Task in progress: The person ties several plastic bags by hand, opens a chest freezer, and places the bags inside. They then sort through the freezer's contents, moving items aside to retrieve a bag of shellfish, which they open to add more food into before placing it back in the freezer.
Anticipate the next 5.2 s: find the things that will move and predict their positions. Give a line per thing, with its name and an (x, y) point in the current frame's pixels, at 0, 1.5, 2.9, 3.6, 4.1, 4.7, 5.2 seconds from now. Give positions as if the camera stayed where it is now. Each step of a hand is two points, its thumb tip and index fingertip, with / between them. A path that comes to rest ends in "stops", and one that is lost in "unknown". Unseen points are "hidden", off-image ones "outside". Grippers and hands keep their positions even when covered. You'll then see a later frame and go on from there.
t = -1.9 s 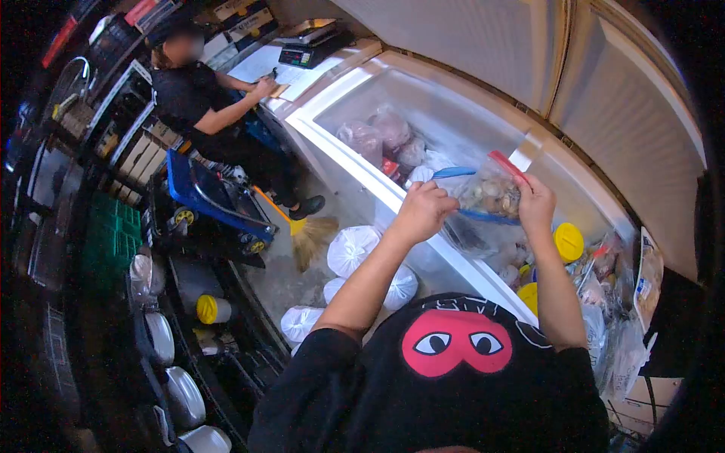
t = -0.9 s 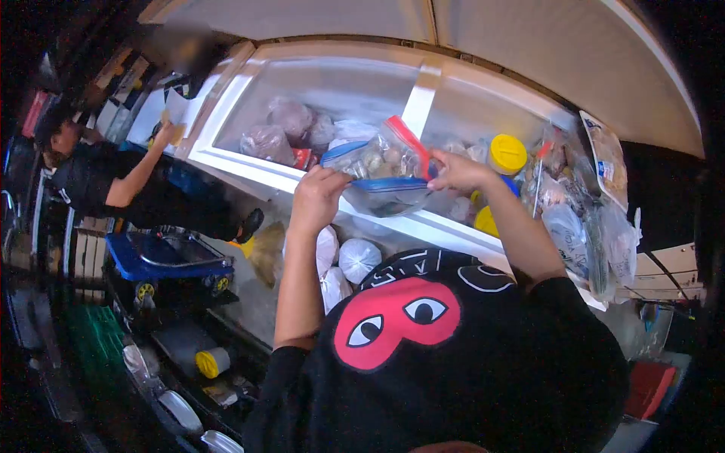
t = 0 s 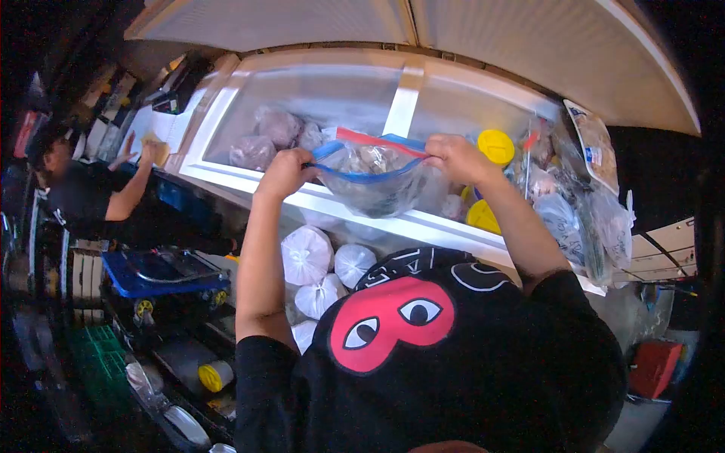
clear zip bag with blue seal: (372, 179) (347, 186) (329, 198) (342, 189) (339, 185) (352, 177) (368, 175)
red-seal zip bag of shellfish: (372, 161) (350, 183) (326, 208) (343, 194) (338, 179) (373, 194) (380, 191)
left hand: (316, 174)/(311, 166) (284, 190)/(275, 187) (286, 190)/(276, 189) (278, 180)/(268, 181) (284, 174)/(271, 163) (368, 190)/(363, 167) (370, 169)/(364, 162)
right hand: (428, 163)/(431, 157) (409, 160)/(401, 153) (351, 202)/(330, 167) (420, 177)/(426, 166) (406, 173)/(414, 165) (394, 181)/(401, 174) (405, 156)/(401, 145)

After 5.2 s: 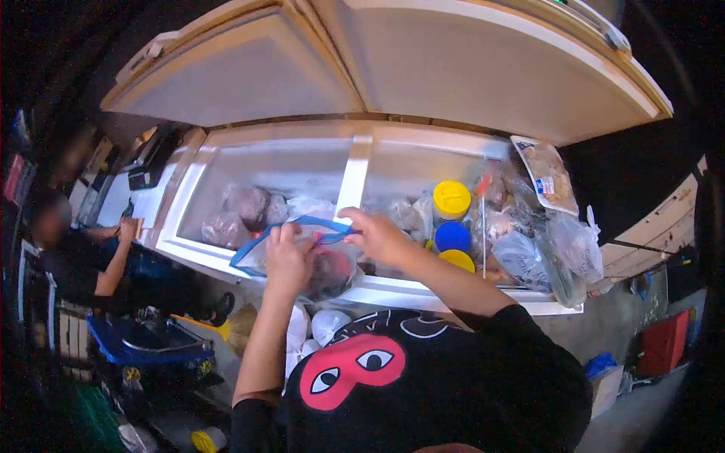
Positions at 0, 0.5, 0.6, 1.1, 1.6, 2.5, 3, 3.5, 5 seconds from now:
clear zip bag with blue seal: (315, 258) (309, 263) (311, 264) (309, 264) (288, 262) (285, 266) (284, 266) (319, 264) (308, 275)
red-seal zip bag of shellfish: (327, 271) (321, 269) (321, 268) (319, 267) (321, 277) (286, 267) (284, 267) (326, 270) (308, 279)
left hand: (317, 252)/(311, 246) (308, 249)/(307, 245) (309, 249)/(308, 245) (310, 245)/(304, 244) (336, 239)/(336, 230) (348, 238)/(341, 234) (336, 243)/(334, 239) (311, 249)/(312, 244) (271, 268)/(271, 263)
right hand: (345, 238)/(341, 228) (352, 237)/(352, 229) (351, 237)/(353, 230) (348, 233)/(351, 228) (350, 233)/(352, 229) (354, 234)/(351, 228) (348, 237)/(345, 233) (344, 238)/(343, 234) (325, 256)/(319, 251)

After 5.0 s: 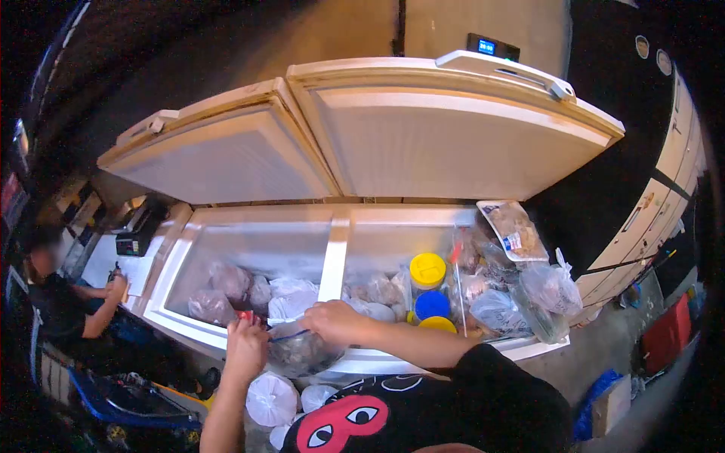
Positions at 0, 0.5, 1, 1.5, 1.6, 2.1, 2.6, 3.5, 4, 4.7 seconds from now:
clear zip bag with blue seal: (301, 349) (299, 352) (299, 352) (304, 354) (309, 354) (309, 367) (301, 443) outside outside outside
red-seal zip bag of shellfish: (301, 352) (297, 355) (299, 358) (309, 358) (313, 358) (312, 373) (304, 452) outside outside outside
left hand: (266, 343)/(266, 339) (254, 348)/(254, 346) (255, 361)/(257, 358) (298, 362)/(282, 348) (292, 363)/(277, 356) (277, 402)/(267, 402) outside outside outside outside
right hand: (316, 332)/(310, 327) (310, 336)/(303, 332) (317, 340)/(307, 333) (318, 336)/(313, 335) (316, 336)/(316, 335) (289, 373)/(292, 366) outside (300, 348)/(287, 333) (310, 348)/(297, 332) (313, 357)/(297, 342)

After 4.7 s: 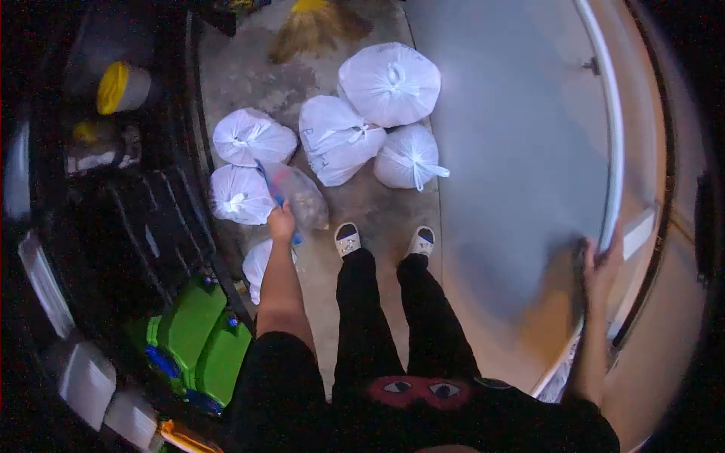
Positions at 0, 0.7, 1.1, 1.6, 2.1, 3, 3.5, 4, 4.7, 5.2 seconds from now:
clear zip bag with blue seal: (297, 197) (280, 193) (286, 194) stops
red-seal zip bag of shellfish: (301, 202) (283, 196) stops
left hand: (286, 199)/(283, 211) (262, 216)/(250, 214) (269, 296)/(258, 291) (246, 252)/(243, 249) (329, 232)/(317, 225) (559, 44)/(558, 27) (629, 88)/(630, 57) (620, 82)/(625, 57) (609, 47)/(610, 24) (607, 40)/(605, 22)
right hand: (592, 240)/(618, 220) (598, 242)/(625, 224) (583, 248)/(620, 225) (582, 250)/(616, 224) (595, 254)/(623, 231) (593, 249)/(620, 228) (602, 253)/(625, 228) (602, 252)/(620, 226) (628, 210)/(632, 195) (531, 98)/(526, 98)

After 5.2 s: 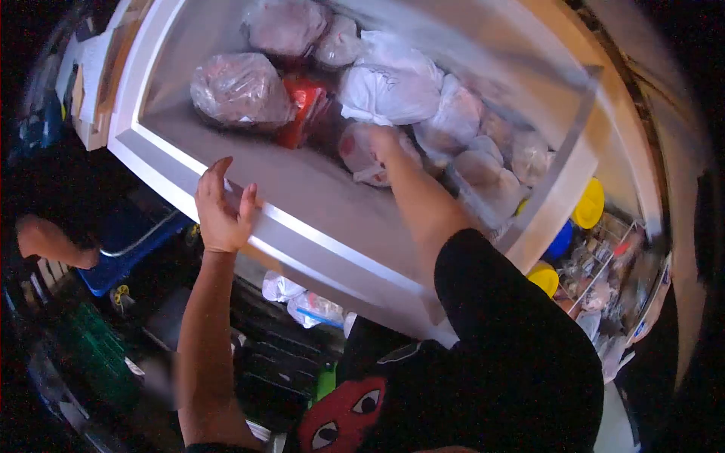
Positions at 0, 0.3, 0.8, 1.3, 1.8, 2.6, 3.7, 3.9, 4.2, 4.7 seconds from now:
knotted white plastic bag of food: (389, 93) (389, 93) (389, 93) (387, 90) (384, 119) (417, 152) (391, 165) (389, 165) (379, 168) (382, 165)
left hand: (251, 186)/(229, 160) (249, 185)/(230, 160) (247, 185)/(232, 165) (245, 188)/(241, 176) (249, 189)/(238, 180) (247, 188)/(230, 172) (246, 187)/(229, 171) (246, 185)/(230, 170) (243, 187)/(226, 174) (238, 191)/(224, 177)
right hand: (361, 138)/(361, 139) (372, 120)/(373, 122) (375, 107)/(373, 113) (371, 108)/(387, 102) (383, 112)/(399, 92) (429, 148)/(439, 134) (385, 185)/(388, 186) (386, 188)/(384, 177) (376, 177)/(370, 164) (368, 181)/(369, 172)

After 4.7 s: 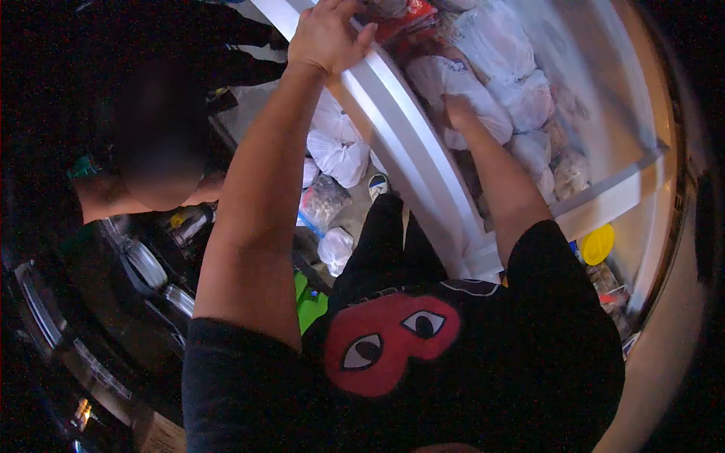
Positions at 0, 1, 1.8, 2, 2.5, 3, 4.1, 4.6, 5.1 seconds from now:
knotted white plastic bag of food: (460, 100) (481, 108) hidden hidden hidden hidden hidden hidden hidden
left hand: (364, 25)/(354, 9) (370, 29)/outside (340, 252)/(333, 245) (337, 262)/(332, 256) (349, 277)/(347, 273) (361, 264)/(360, 259) (341, 260)/(330, 254) (341, 237)/(332, 229) (354, 220)/(350, 210)
right hand: (442, 105)/(445, 98) (462, 86)/(463, 66) (425, 167)/(426, 139) (489, 98)/(488, 74) (435, 139)/(448, 108) (468, 122)/(482, 98) (448, 138)/(463, 109) (414, 169)/(439, 139) (407, 175)/(424, 151)

